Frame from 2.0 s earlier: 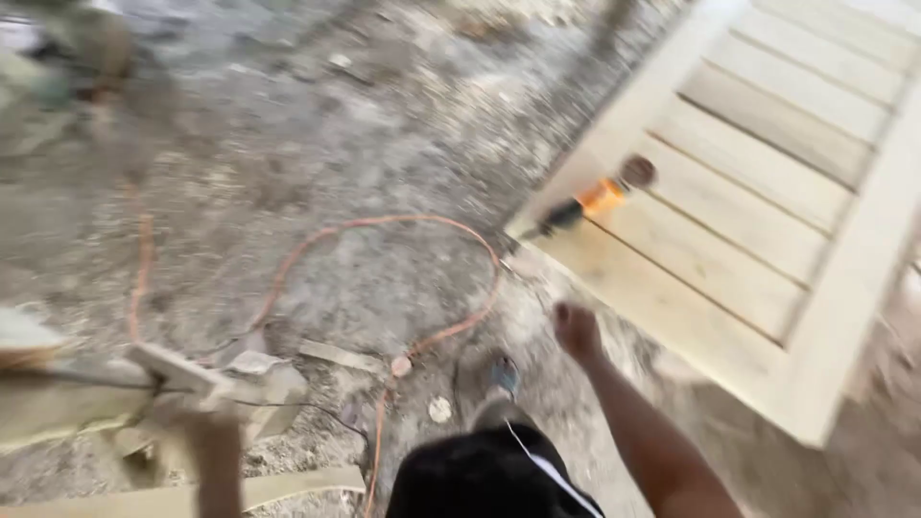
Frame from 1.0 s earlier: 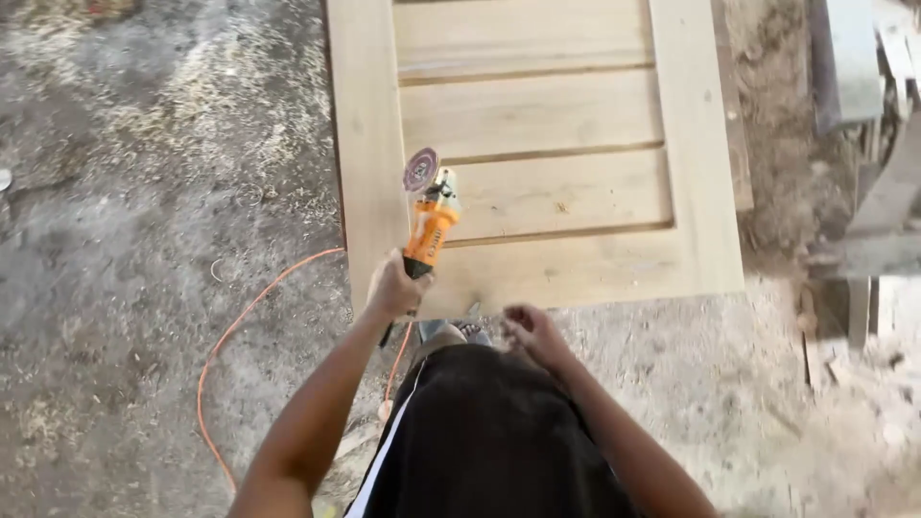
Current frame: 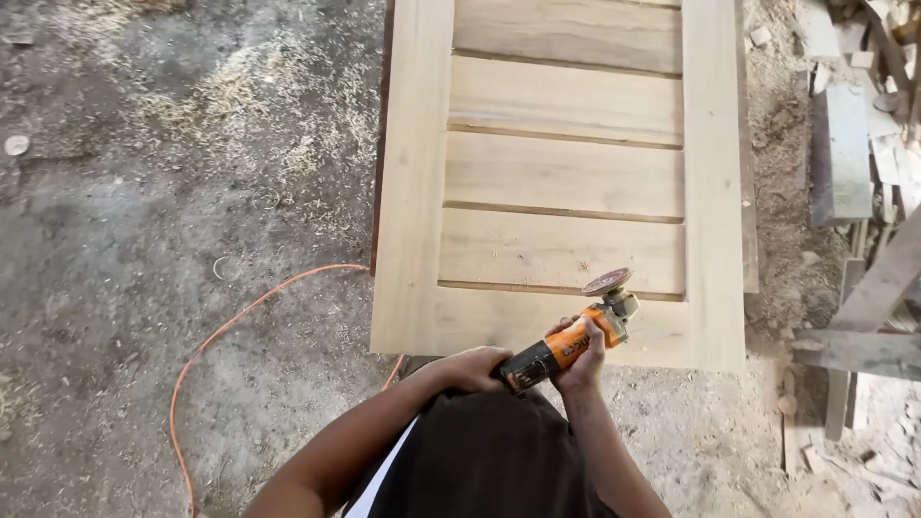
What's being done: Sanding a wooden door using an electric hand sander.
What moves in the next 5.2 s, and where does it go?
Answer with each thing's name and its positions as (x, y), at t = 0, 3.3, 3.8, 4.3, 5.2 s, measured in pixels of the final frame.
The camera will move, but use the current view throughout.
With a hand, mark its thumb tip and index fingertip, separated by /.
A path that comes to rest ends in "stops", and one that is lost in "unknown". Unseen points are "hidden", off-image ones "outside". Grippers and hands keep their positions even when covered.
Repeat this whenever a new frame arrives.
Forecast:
orange and black electric sander: (574, 340) hidden (684, 342) (633, 420) (461, 327)
black power cord: hidden hidden hidden (383, 236) (199, 358)

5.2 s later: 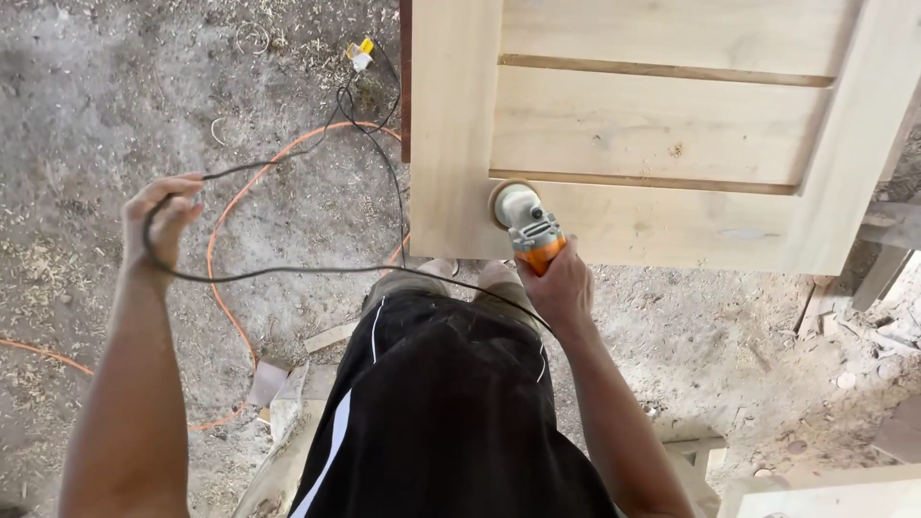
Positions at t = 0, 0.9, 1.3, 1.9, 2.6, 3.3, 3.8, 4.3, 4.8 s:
orange and black electric sander: (538, 245) (609, 239) (523, 245) (563, 248) (575, 290) (615, 291) (745, 297) (770, 275) (553, 248)
black power cord: (237, 276) (293, 269) (295, 285) (295, 292) (335, 283) (398, 278) (438, 265) (425, 265) (396, 271)
left hand: (170, 189)/(187, 187) (311, 211)/(308, 191) (318, 226)/(315, 206) (309, 231)/(307, 214) (357, 222)/(350, 207) (428, 219)/(418, 209) (446, 211)/(424, 208) (434, 208)/(407, 218) (420, 214)/(397, 223)
right hand: (517, 257)/(558, 247) (586, 240)/(623, 244) (504, 257)/(542, 240) (535, 258)/(575, 254) (547, 298)/(584, 293) (594, 299)/(632, 292) (718, 301)/(750, 304) (743, 272)/(780, 279) (541, 265)/(578, 250)

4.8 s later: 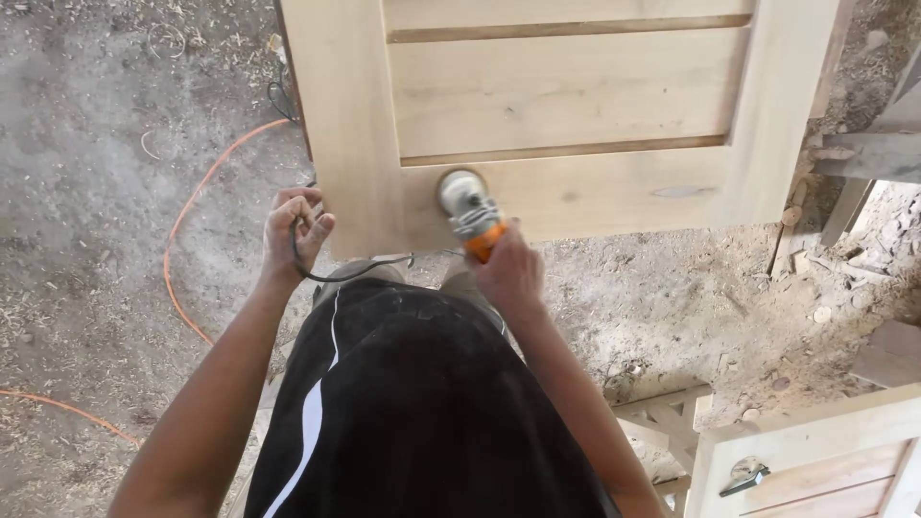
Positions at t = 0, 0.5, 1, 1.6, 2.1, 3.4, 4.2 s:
orange and black electric sander: (481, 233) (533, 218) (666, 210) (706, 228) (492, 223) (709, 260) (522, 243)
black power cord: (317, 278) (317, 271) (328, 272) (332, 274) (325, 281) (407, 253) (351, 257)
left hand: (332, 216)/(312, 227) (335, 208)/(313, 223) (346, 204)/(325, 228) (348, 210)/(324, 228) (332, 224)/(311, 235) (453, 240)/(419, 165) (381, 257)/(351, 180)
right hand: (470, 252)/(507, 232) (518, 242)/(556, 213) (640, 224)/(679, 213) (682, 226)/(720, 229) (477, 241)/(514, 227) (684, 264)/(719, 261) (507, 252)/(545, 240)

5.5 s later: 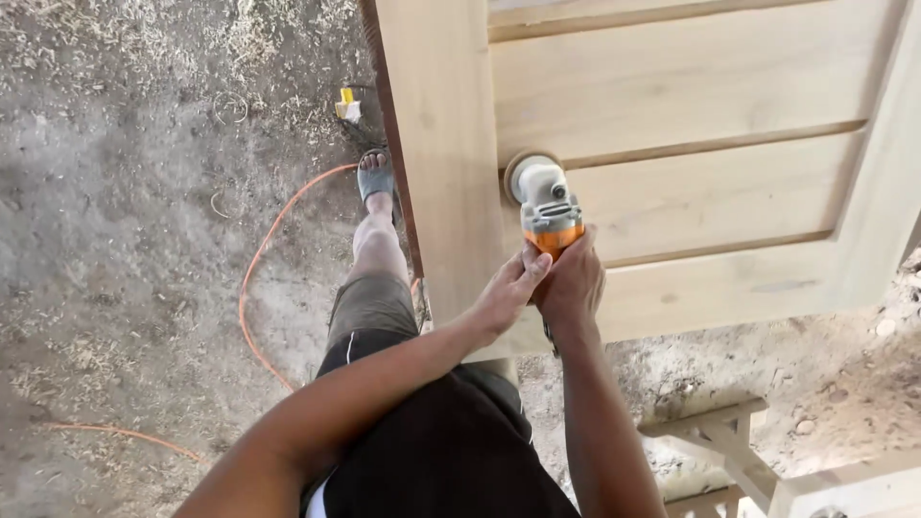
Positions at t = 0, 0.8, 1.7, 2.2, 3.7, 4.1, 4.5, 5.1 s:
orange and black electric sander: (551, 233) (550, 276) (557, 265) (601, 276) (855, 231) (850, 204) (734, 216) (580, 242)
left hand: (549, 254)/(560, 250) (550, 290)/(559, 292) (555, 275)/(557, 279) (602, 295)/(608, 283) (887, 236)/(848, 247) (872, 207)/(829, 229) (740, 222)/(730, 230) (578, 259)/(590, 249)
right hand: (527, 236)/(574, 230) (532, 293)/(571, 283) (533, 276)/(575, 269) (589, 300)/(625, 271) (815, 239)/(859, 240) (819, 212)/(861, 210) (711, 227)/(754, 216) (580, 262)/(612, 232)

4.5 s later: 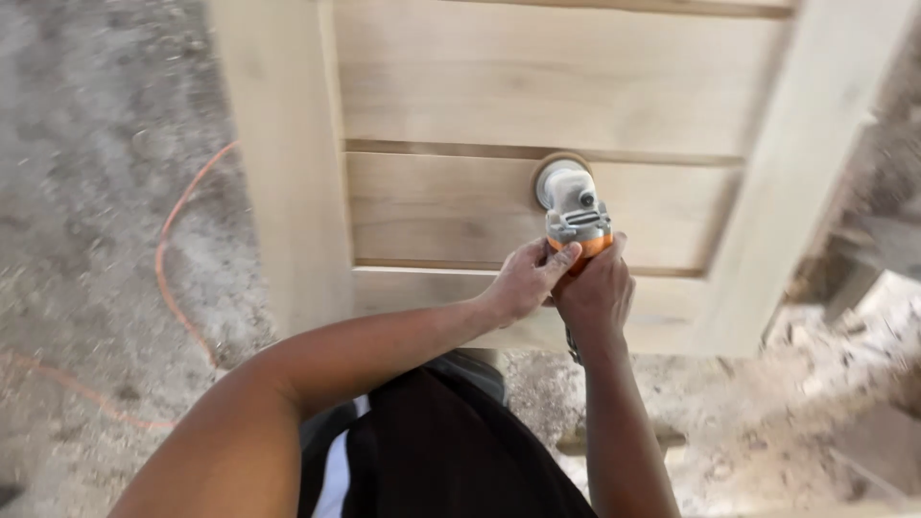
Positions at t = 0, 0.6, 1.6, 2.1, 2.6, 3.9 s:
orange and black electric sander: (578, 236) (415, 235) (708, 251) (594, 260) (404, 227) (625, 292)
left hand: (576, 243)/(579, 252) (410, 253)/(436, 246) (716, 258)/(701, 272) (599, 274)/(588, 281) (394, 242)/(423, 243) (472, 236)/(460, 162)
right hand: (553, 244)/(599, 240) (403, 256)/(444, 230) (680, 256)/(716, 260) (565, 264)/(607, 270) (391, 248)/(434, 232) (599, 294)/(639, 293)

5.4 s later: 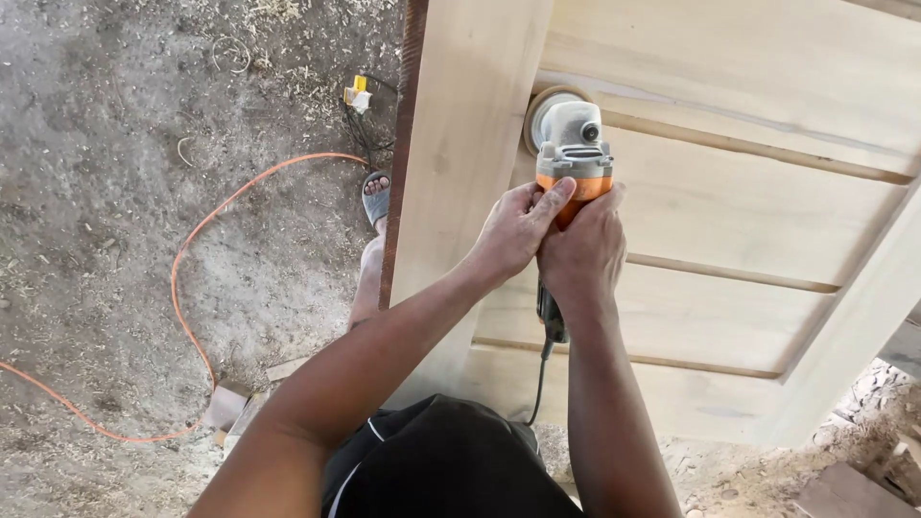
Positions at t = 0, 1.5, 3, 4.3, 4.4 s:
orange and black electric sander: (573, 184) (796, 316) (736, 226) (819, 255) (837, 270)
left hand: (570, 184)/(564, 216) (816, 324)/(786, 326) (741, 234)/(726, 251) (789, 258)/(754, 241) (736, 242)/(718, 201)
right hand: (545, 200)/(590, 197) (757, 315)/(803, 326) (705, 238)/(755, 237) (780, 264)/(842, 255) (804, 275)/(845, 271)

